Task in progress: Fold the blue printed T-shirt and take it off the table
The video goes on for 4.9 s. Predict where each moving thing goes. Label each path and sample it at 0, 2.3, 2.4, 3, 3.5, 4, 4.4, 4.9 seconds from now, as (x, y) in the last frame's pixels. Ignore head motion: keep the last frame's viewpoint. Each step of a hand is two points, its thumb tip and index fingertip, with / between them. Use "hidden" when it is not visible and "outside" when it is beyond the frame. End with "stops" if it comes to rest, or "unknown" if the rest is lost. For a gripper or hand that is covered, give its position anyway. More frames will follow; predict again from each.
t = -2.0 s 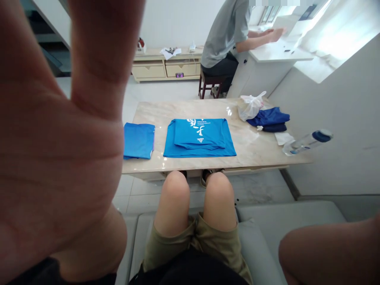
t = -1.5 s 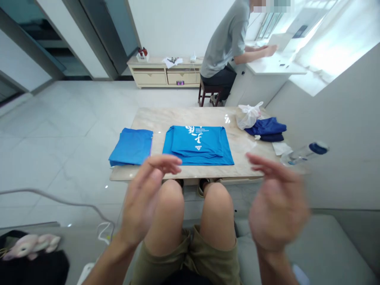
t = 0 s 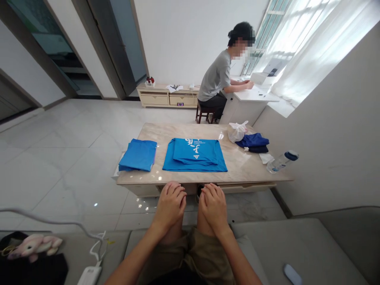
blue printed T-shirt: (195, 155) (194, 156) (193, 156) (192, 156) (191, 155) (189, 157) (188, 157) (193, 166)
left hand: (184, 196)/(188, 195) (180, 192)/(186, 191) (181, 193)/(187, 191) (203, 176)/(206, 176) (216, 172)/(211, 157) (212, 166)/(207, 162) (204, 161)/(203, 158) (213, 174)/(213, 167)
right hand: (204, 193)/(200, 190) (220, 159)/(229, 163) (220, 159)/(229, 163) (213, 160)/(215, 162) (208, 161)/(210, 164) (211, 157)/(206, 159) (214, 156)/(211, 160) (222, 156)/(224, 158)

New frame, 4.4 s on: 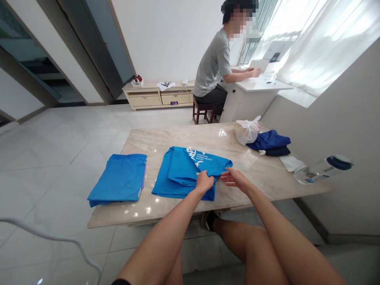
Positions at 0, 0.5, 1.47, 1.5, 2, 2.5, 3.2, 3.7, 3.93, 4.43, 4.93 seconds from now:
blue printed T-shirt: (189, 173) (197, 185) (187, 184) (187, 184) (188, 185) (186, 183) (185, 181) (185, 190) (185, 190) (188, 188) (187, 164)
left hand: (211, 178)/(209, 173) (228, 199)/(225, 187) (176, 195)/(174, 194) (176, 194)/(173, 194) (180, 192)/(172, 192) unknown
right hand: (224, 169)/(221, 175) (234, 167)/(237, 169) (193, 154)/(192, 159) (192, 154)/(191, 159) (189, 160)/(190, 156) (190, 151)/(191, 151) (191, 216)/(189, 211) (206, 187)/(209, 188) (200, 183)/(204, 186) (200, 177)/(205, 180) (210, 151)/(210, 154)

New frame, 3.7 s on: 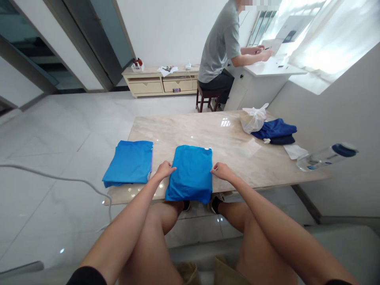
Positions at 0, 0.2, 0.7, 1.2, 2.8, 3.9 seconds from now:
blue printed T-shirt: (191, 173) (190, 174) (194, 171) (195, 147) hidden (128, 164)
left hand: (176, 168)/(172, 168) (183, 164)/(175, 168) (188, 160)/(179, 162) (173, 142)/(171, 144) unknown
right hand: (211, 172)/(213, 172) (204, 168)/(209, 171) (205, 162)/(210, 164) (217, 136)/(217, 140) (217, 162)/(216, 159) (217, 172)/(215, 173)

